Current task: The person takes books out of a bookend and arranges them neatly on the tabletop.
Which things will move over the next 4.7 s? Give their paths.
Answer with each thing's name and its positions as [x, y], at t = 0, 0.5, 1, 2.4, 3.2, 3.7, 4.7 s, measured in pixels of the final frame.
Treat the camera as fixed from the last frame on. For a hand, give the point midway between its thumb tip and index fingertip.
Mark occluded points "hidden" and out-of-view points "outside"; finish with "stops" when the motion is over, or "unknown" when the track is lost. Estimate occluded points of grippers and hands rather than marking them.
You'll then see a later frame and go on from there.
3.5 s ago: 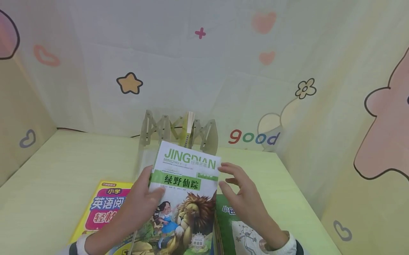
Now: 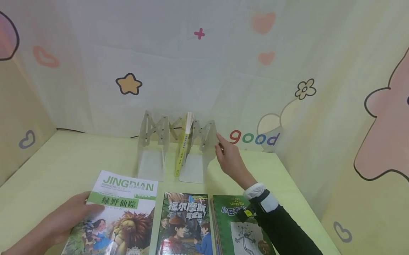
left hand: [114, 196] [108, 194] [107, 195] [113, 165] [178, 129] [196, 124] [192, 128]

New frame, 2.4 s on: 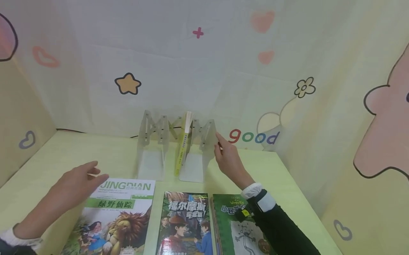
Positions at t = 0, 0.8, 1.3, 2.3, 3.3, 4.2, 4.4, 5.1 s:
yellow and white paperback with bicycle cover: [183, 143] [183, 143] [184, 143] [182, 142] [176, 145] [147, 155] [148, 163] [155, 186]
left hand: [113, 165] [177, 128] [195, 123] [192, 127] [177, 136] [133, 134] [129, 138] [139, 153]

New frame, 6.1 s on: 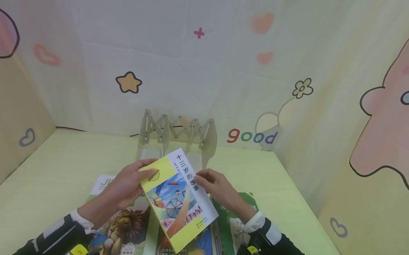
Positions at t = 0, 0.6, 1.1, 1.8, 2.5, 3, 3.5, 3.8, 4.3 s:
yellow and white paperback with bicycle cover: [178, 199] [186, 201] [188, 203] [209, 202] [259, 183] [289, 176] [295, 183] [292, 189] [283, 202]
left hand: [164, 162] [173, 162] [176, 165] [153, 148] [147, 124] stops
right hand: [198, 174] [194, 185] [197, 190] [220, 184] [268, 170] [298, 168] [307, 170] [304, 175] [291, 188]

